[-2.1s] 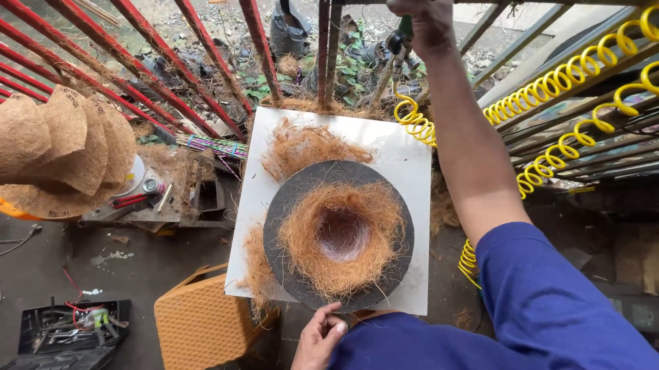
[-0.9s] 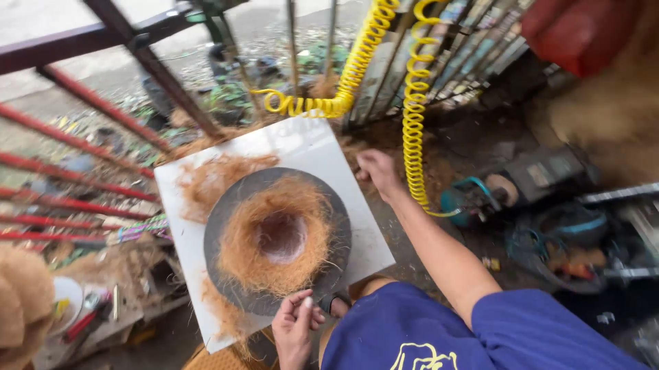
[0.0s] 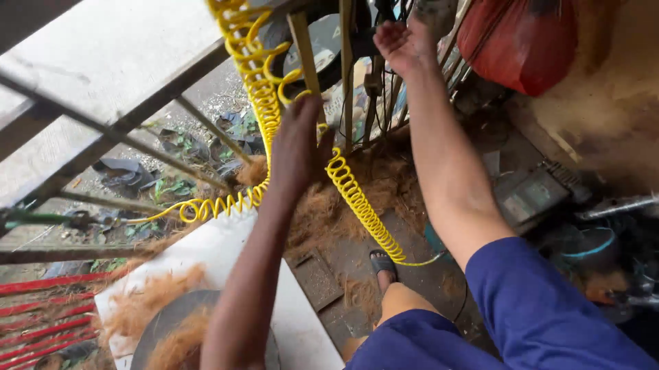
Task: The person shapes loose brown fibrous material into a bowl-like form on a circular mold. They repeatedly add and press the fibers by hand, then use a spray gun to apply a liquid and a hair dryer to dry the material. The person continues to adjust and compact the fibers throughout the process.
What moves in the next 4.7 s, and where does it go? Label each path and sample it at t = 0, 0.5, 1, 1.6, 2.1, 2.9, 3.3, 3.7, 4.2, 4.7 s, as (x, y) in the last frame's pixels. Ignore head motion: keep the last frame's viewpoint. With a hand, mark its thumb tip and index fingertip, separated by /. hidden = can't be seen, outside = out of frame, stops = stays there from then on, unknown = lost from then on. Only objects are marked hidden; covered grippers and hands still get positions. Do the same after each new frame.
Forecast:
black hair dryer: hidden (385, 6) outside outside outside (190, 369) outside outside outside outside
dark circular mold with wide rim: (201, 344) (201, 344) (201, 344) (201, 344) (201, 344) (203, 364) (218, 349) (226, 346) (234, 341) (230, 350)
bowl-shaped brown coconut fiber: (185, 349) (185, 349) (185, 349) (185, 349) (185, 349) (198, 367) (213, 351) (221, 347) (227, 345) (223, 357)
left hand: (330, 132)/(326, 101) (312, 28)/outside (330, 29)/outside (338, 27)/outside (325, 37)/(317, 21) outside outside outside outside outside
right hand: (410, 14)/(395, 22) (396, 5)/(386, 2) outside outside (441, 19)/(425, 17) outside outside outside outside outside

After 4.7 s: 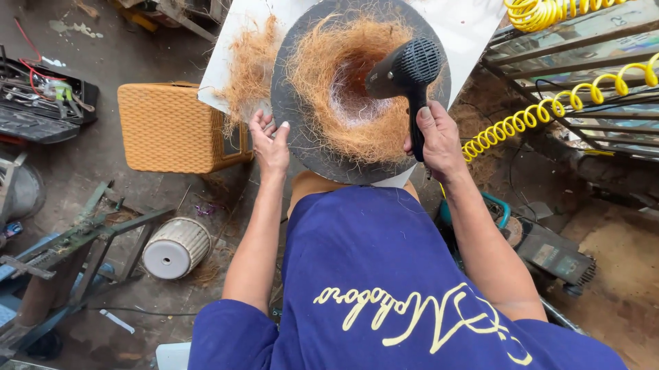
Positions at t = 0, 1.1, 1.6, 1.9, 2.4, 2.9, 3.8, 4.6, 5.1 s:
black hair dryer: (409, 77) (446, 85) (436, 82) (448, 69) (451, 69) (434, 92) (418, 90) (412, 73) (426, 85)
dark circular mold with wide rim: (360, 88) (367, 95) (368, 95) (370, 95) (372, 96) (372, 98) (372, 95) stops
bowl-shaped brown coconut fiber: (358, 87) (390, 89) (388, 91) (390, 91) (392, 92) (393, 96) (377, 95) (372, 95) (379, 92)
left hand: (286, 124)/(260, 111) (335, 142)/(317, 123) (334, 143)/(318, 123) (335, 143)/(318, 124) (335, 146)/(318, 125) (332, 150)/(316, 130) (312, 151)/(297, 133) (305, 151)/(290, 134) (313, 150)/(297, 133)
right hand: (422, 107)/(409, 114) (458, 111)/(445, 120) (449, 110)/(436, 117) (457, 98)/(440, 105) (462, 98)/(445, 105) (453, 112)/(437, 125) (436, 111)/(420, 125) (427, 100)/(411, 112) (442, 107)/(433, 117)

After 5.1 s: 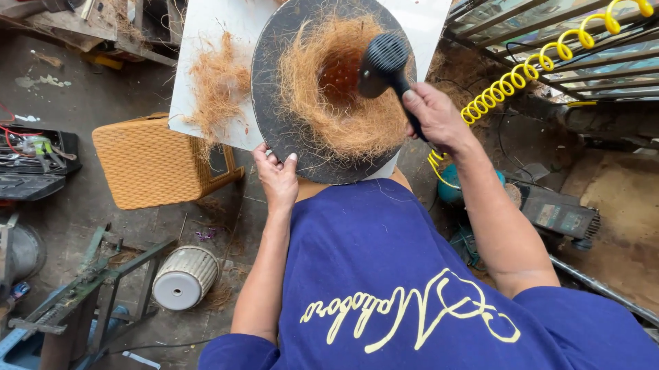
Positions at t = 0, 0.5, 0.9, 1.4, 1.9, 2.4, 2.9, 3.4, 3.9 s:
black hair dryer: (386, 71) (382, 65) (392, 59) (394, 67) (390, 69) (382, 73) (374, 62) (386, 80) (442, 38)
dark circular mold with wide rim: (334, 87) (337, 84) (341, 93) (344, 101) (341, 102) (340, 98) (338, 99) (336, 97) (332, 81)
bowl-shaped brown coconut fiber: (344, 86) (350, 85) (364, 78) (372, 88) (368, 89) (364, 83) (363, 83) (354, 83) (335, 75)
left hand: (291, 157)/(271, 143) (293, 153)/(274, 137) (299, 148)/(275, 130) (306, 154)/(286, 131) (301, 157)/(294, 141) (300, 156)/(292, 141) (296, 155)/(287, 140) (292, 152)/(283, 141) (286, 154)/(253, 143)
right hand: (406, 90)/(401, 101) (405, 85)/(395, 101) (411, 74)/(397, 91) (422, 78)/(402, 99) (420, 82)/(401, 99) (408, 82)/(403, 106) (396, 78)/(393, 98) (408, 95)/(403, 109) (444, 81)/(429, 74)

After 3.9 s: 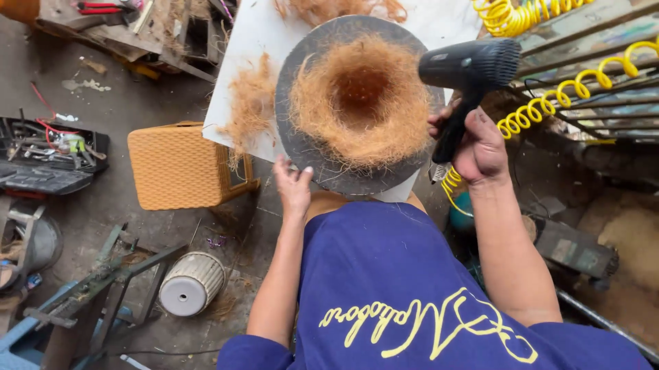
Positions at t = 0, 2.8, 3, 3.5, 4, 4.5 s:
dark circular mold with wide rim: (359, 105) (356, 102) (356, 102) (356, 102) (355, 103) (352, 93)
left hand: (311, 169)/(281, 157) (371, 123)/(371, 109) (358, 89)/(356, 81) (343, 90)/(342, 85) (348, 90)/(351, 91) (340, 68)/(339, 78)

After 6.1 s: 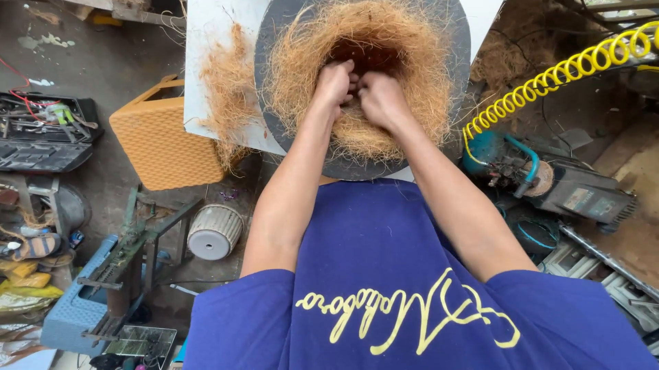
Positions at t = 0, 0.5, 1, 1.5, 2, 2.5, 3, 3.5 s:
left hand: (351, 63)/(357, 68) (347, 63)/(355, 65) (339, 126)/(334, 119) (360, 111)/(357, 103) (359, 52)/(362, 59) (355, 56)/(363, 66) (356, 65)/(360, 73) (342, 60)/(340, 64)
right hand: (362, 90)/(357, 92) (342, 129)/(351, 112) (360, 133)/(369, 112) (355, 84)/(362, 70) (368, 69)/(363, 58) (375, 65)/(372, 58) (370, 83)/(365, 79) (334, 129)/(347, 139)

